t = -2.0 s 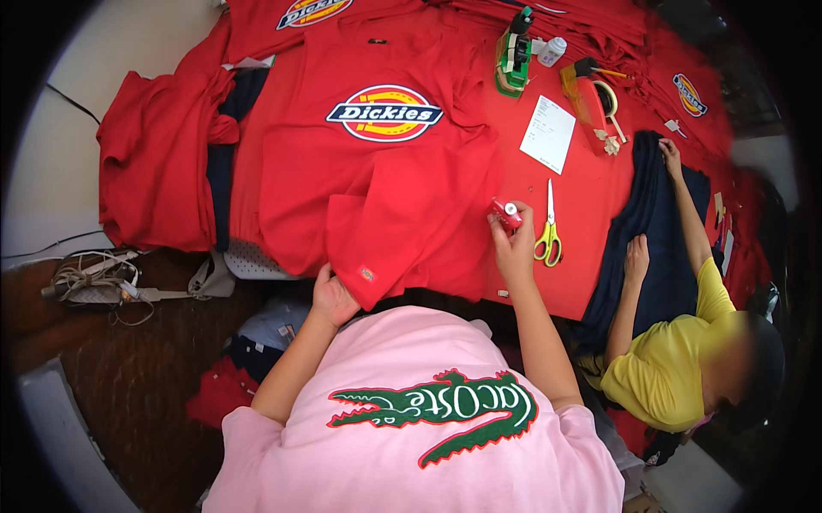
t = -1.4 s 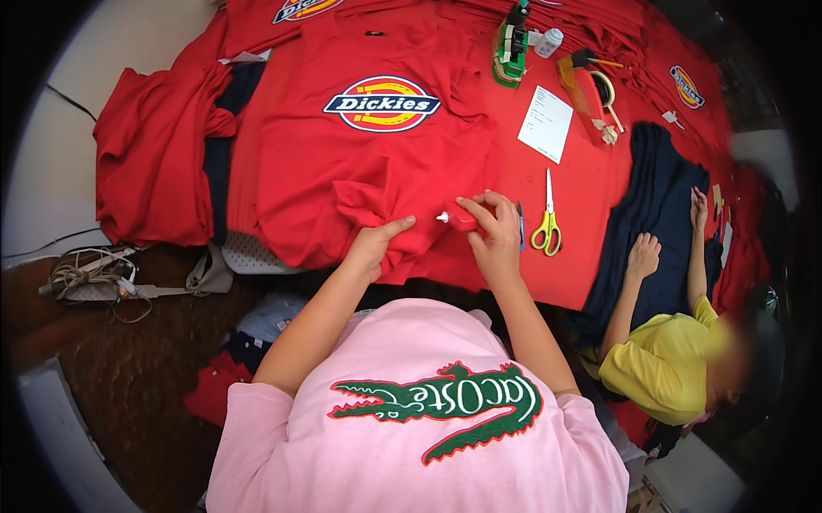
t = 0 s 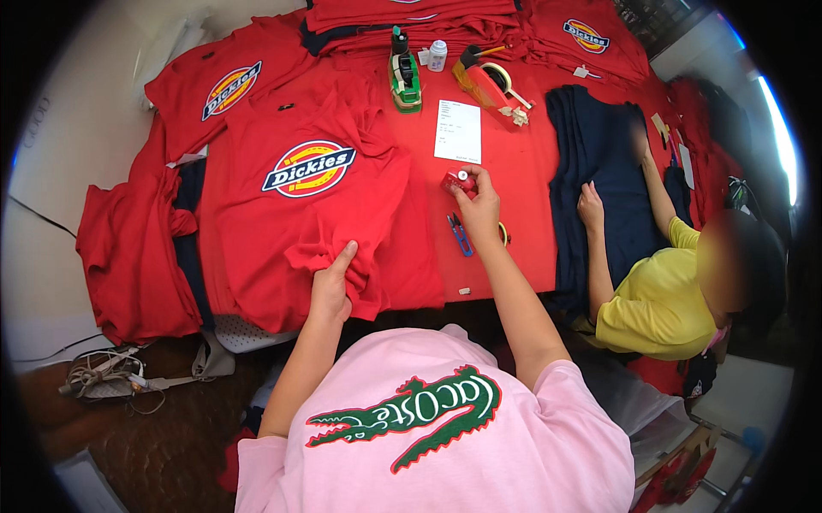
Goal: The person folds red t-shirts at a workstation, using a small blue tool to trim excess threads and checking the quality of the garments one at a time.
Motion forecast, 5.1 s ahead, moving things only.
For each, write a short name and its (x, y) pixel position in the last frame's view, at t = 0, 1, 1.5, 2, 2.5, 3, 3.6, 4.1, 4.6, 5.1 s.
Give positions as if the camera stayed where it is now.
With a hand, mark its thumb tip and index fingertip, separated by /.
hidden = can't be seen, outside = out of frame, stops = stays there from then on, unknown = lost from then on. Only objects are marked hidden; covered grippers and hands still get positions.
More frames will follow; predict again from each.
red Dickies sleeveless shirt: (315, 203) (302, 182) (305, 177) (307, 174) (309, 180) (306, 177) (308, 174) (310, 181) (300, 182) (278, 189)
left hand: (357, 244)/(355, 233) (277, 197)/(297, 192) (300, 194)/(314, 197) (304, 191)/(317, 193) (298, 196)/(311, 199) (302, 182)/(316, 192) (303, 181)/(315, 189) (300, 192)/(313, 198) (284, 177)/(307, 190) (290, 198)/(299, 188)
right hand: (453, 189)/(465, 171) (276, 229)/(286, 225) (298, 208)/(307, 208) (296, 208)/(306, 207) (282, 226)/(294, 226) (307, 199)/(316, 202) (306, 204)/(314, 202) (288, 223)/(298, 222) (322, 182)/(320, 199) (325, 184)/(324, 204)

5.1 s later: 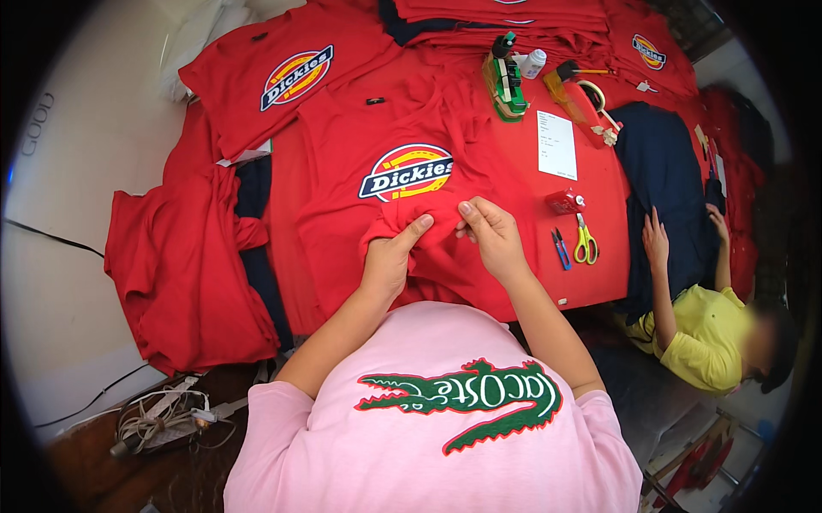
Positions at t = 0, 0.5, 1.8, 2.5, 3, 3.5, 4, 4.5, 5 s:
red Dickies sleeveless shirt: (405, 205) (404, 200) (391, 209) (402, 203) (405, 196) (401, 205) (391, 212) (395, 219) (404, 211)
left hand: (427, 218)/(429, 205) (424, 195)/(438, 205) (425, 204)/(436, 216) (412, 221)/(427, 222) (409, 195)/(427, 201) (421, 209)/(426, 201) (425, 198)/(425, 231) (438, 208)/(450, 217) (429, 273)/(423, 268)
right hand: (464, 204)/(459, 224) (439, 222)/(449, 223) (412, 236)/(428, 241) (401, 255)/(414, 259) (456, 186)/(454, 207) (458, 194)/(458, 209) (405, 266)/(418, 266) (439, 221)/(452, 225) (539, 191)/(558, 183)

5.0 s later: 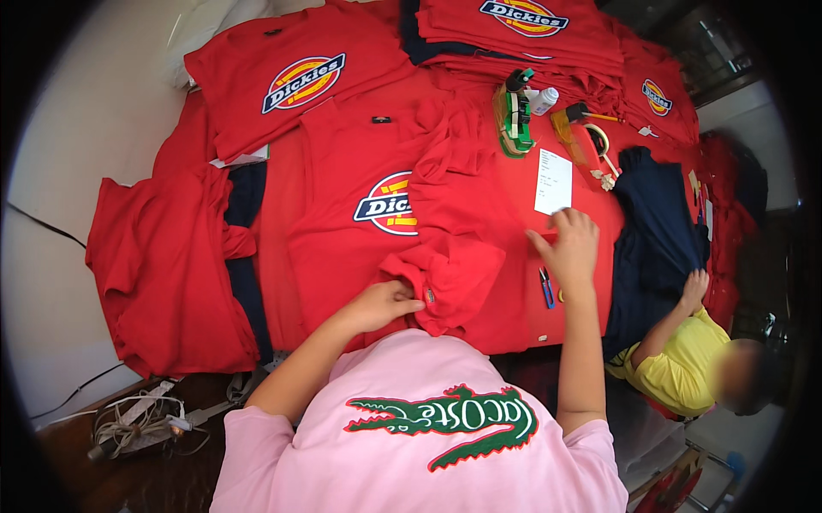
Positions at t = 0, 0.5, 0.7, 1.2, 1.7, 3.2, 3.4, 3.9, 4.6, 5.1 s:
red Dickies sleeveless shirt: (398, 237) (405, 233) (401, 233) (392, 241) (395, 239) (419, 350) (415, 339) (422, 336) (420, 319) (409, 317)
small red bottle with white nozzle: (553, 236) (549, 227) (563, 165) (554, 129) stops
left hand: (417, 303)/(410, 296) (328, 240)/(332, 238) (326, 237)/(330, 234) (308, 242)/(305, 234) (318, 314)/(307, 312) (329, 363)/(316, 363) (342, 342)/(331, 339) (359, 245)/(385, 250) (326, 211)/(361, 220) (325, 216)/(361, 222)
right hand: (535, 233)/(555, 227) (562, 229)/(556, 215) (574, 179)/(575, 165) (564, 142)/(575, 129) (475, 277)/(476, 269) (507, 358)/(504, 350) (490, 340)/(488, 340) (486, 258)/(491, 274) (510, 222)/(503, 228) (425, 233)/(424, 223)

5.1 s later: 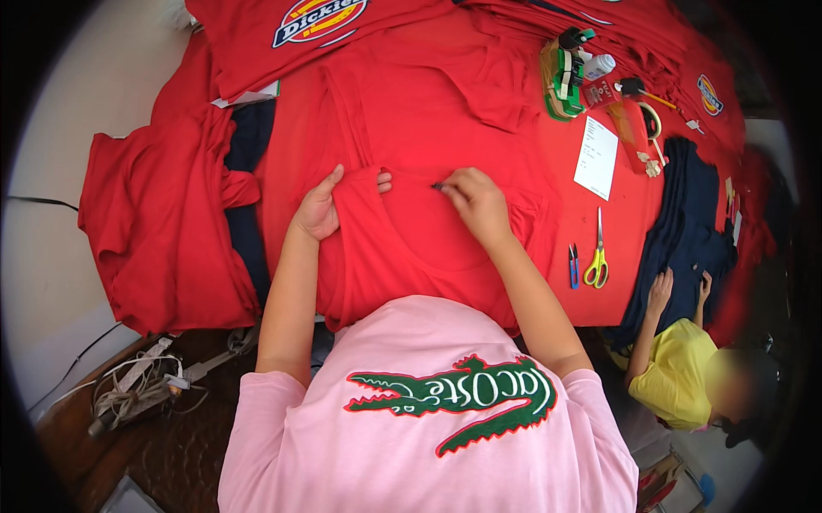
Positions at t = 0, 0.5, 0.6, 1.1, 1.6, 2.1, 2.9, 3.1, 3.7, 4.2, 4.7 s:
red Dickies sleeveless shirt: (424, 280) (427, 279) (420, 275) (438, 288) (496, 383) (514, 413) (493, 420) (488, 413) (443, 329) (452, 338) (453, 423)
left hand: (338, 162)/(378, 170) (336, 163)/(378, 170) (333, 164)/(375, 170) (347, 194)/(379, 184) (498, 384)/(505, 364) (512, 427)/(516, 407) (477, 414)/(483, 407) (453, 399)/(468, 396) (380, 366)/(374, 364) (380, 376)/(374, 373) (313, 425)/(359, 414)
right hand: (450, 188)/(450, 177) (551, 145)/(545, 142) (598, 154)/(591, 150) (533, 217)/(530, 209) (535, 380)/(530, 358) (551, 415)/(543, 401) (521, 416)/(517, 406) (522, 404)/(511, 398) (490, 377)/(488, 377) (490, 396)/(475, 397) (576, 400)/(545, 397)

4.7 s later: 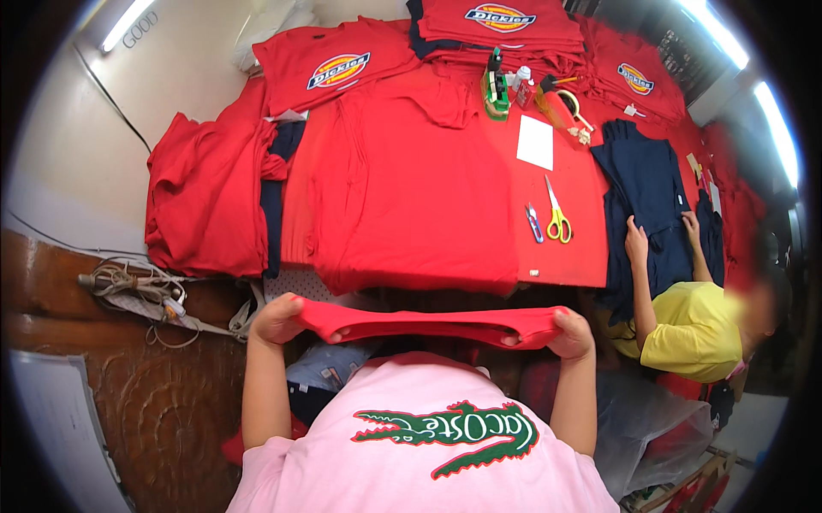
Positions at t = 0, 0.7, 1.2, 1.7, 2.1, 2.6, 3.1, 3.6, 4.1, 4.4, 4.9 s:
red Dickies sleeveless shirt: (424, 326) (421, 154) (414, 152) (416, 153) (409, 165) (410, 171) (412, 173) (420, 179) (410, 157) (421, 163) (428, 208)
left hand: (286, 300)/(332, 318) (264, 52)/(341, 53) (280, 53)/(351, 60) (295, 53)/(360, 59) (417, 146)/(429, 133) (439, 169)/(438, 133) (450, 186)/(447, 150) (444, 208)/(439, 143) (270, 83)/(329, 69) (284, 66)/(347, 65) (336, 116)/(351, 126)
right hand: (561, 314)/(528, 322) (548, 74)/(524, 67) (537, 54)/(496, 63) (541, 57)/(497, 66) (440, 140)/(432, 122) (439, 147)/(431, 132) (421, 148)/(416, 134) (407, 154)/(402, 142) (513, 71)/(502, 68) (519, 76)/(510, 74) (509, 144)/(514, 145)

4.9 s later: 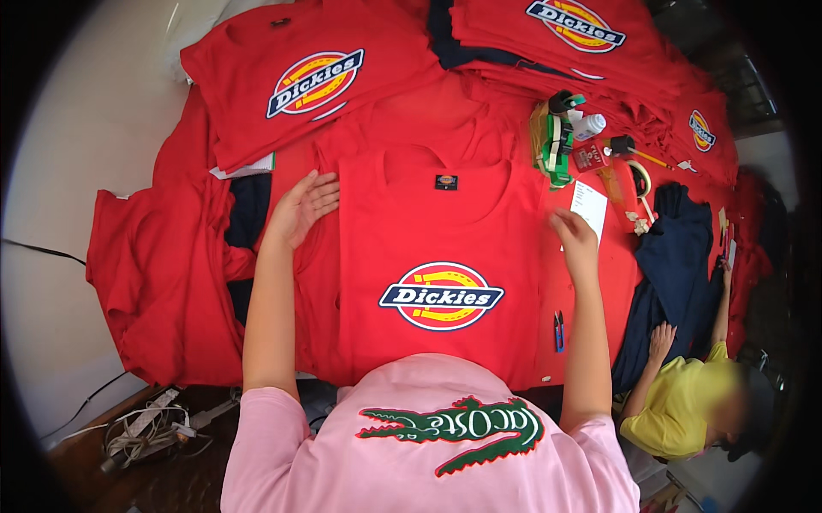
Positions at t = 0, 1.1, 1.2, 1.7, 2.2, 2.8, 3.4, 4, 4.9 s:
red Dickies sleeveless shirt: (439, 295) (431, 301) (427, 308) (435, 303) (453, 299) (459, 318) (463, 342) (462, 346) (456, 344)
blue thread snips: (559, 332) (465, 261) (444, 264) (540, 253) (519, 183) (555, 282) (542, 338) (545, 331) (499, 348)
left hand: (309, 171)/(333, 176) (381, 232)/(372, 231) (382, 260)/(374, 260) (366, 327)/(361, 325) (473, 251)/(479, 239) (494, 275)/(499, 271) (494, 313)/(502, 307) (488, 302)/(495, 297) (478, 296)/(481, 255)
right hand: (551, 222)/(555, 215) (454, 266)/(459, 247) (437, 270)/(443, 249) (535, 255)/(537, 242) (507, 189)/(523, 171) (533, 271)/(542, 253) (526, 319)/(532, 309) (531, 312)/(537, 300) (479, 335)/(490, 315)

